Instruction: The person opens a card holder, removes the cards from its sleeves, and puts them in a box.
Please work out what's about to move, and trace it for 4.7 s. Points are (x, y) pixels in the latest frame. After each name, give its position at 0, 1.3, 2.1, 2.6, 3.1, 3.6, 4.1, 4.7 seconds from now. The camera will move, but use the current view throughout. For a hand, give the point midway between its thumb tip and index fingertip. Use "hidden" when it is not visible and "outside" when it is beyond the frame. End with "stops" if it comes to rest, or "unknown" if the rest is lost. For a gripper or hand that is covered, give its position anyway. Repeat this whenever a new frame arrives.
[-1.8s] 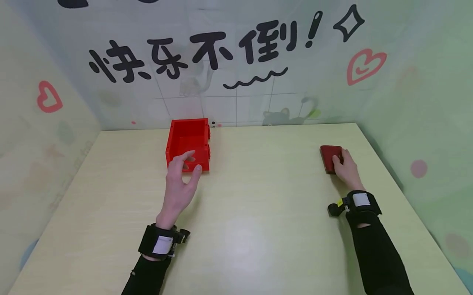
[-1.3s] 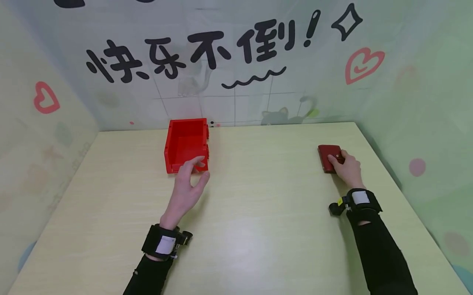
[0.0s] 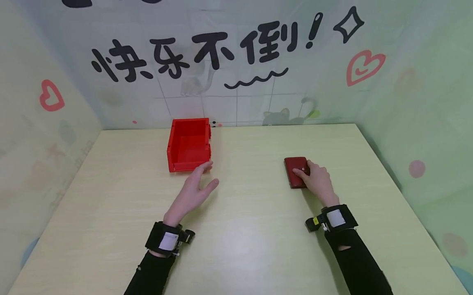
dark red card holder: (297, 172) (261, 188) (249, 197) stops
left hand: (214, 171) (221, 179) (232, 201) stops
right hand: (295, 167) (261, 188) (249, 194) (246, 195) (248, 193) (265, 190) (265, 187) (251, 186)

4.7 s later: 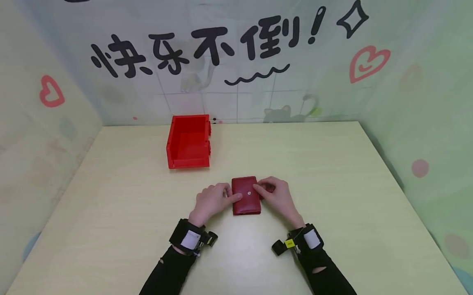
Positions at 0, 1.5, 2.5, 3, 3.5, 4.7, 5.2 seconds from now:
dark red card holder: (246, 196) (247, 195) (238, 194) (235, 196) stops
left hand: (232, 197) (240, 194) (222, 187) (216, 189) (218, 183) (233, 188) (232, 189)

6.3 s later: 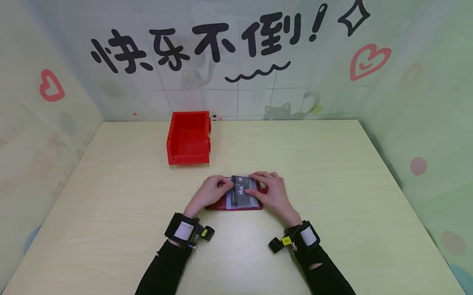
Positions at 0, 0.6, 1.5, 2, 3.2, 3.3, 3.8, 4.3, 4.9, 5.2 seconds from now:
dark VIP card: (242, 191) (240, 190) (209, 175) (194, 155) (196, 141) (197, 142) (199, 144) stops
left hand: (230, 184) (230, 185) (204, 167) (186, 148) (194, 140) (195, 141) (196, 146) (198, 154) (200, 156) (199, 151)

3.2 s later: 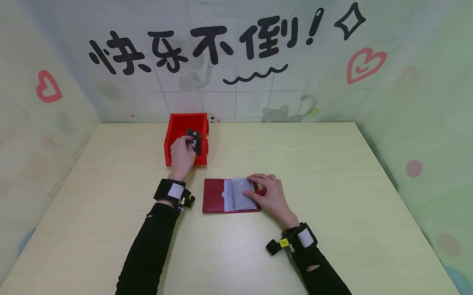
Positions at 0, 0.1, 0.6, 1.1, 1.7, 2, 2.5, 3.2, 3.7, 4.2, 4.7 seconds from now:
left hand: (192, 142) (192, 142) (194, 148) (196, 156) (198, 158) (197, 153) (219, 169) (234, 187) (234, 186) (226, 183) (221, 174)
right hand: (243, 184) (243, 184) (243, 185) (243, 184) (243, 184) (243, 184) (243, 184) (243, 183) (245, 181) (241, 185) (225, 185)

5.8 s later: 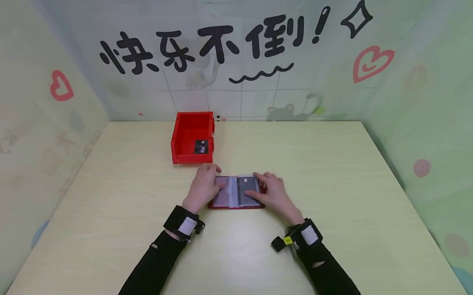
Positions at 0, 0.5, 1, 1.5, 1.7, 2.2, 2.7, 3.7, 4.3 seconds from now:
plain black chip card: (248, 191) (248, 191) (248, 191) (249, 191) (248, 190) (247, 190) (240, 189) (224, 185) (207, 167)
left hand: (221, 178) (234, 182) (235, 183) (235, 182) (236, 182) (234, 182) (231, 181) (219, 178) (202, 161)

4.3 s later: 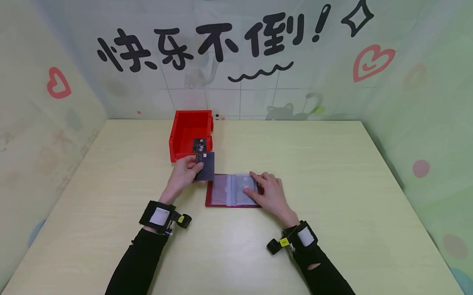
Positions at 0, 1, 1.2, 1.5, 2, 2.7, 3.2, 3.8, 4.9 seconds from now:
plain black chip card: (205, 166) (191, 140) (191, 139) (197, 139) (200, 142) (200, 146) stops
left hand: (201, 160) (186, 136) (185, 136) (188, 134) (194, 140) (197, 153) (197, 148) (221, 175) (230, 189)

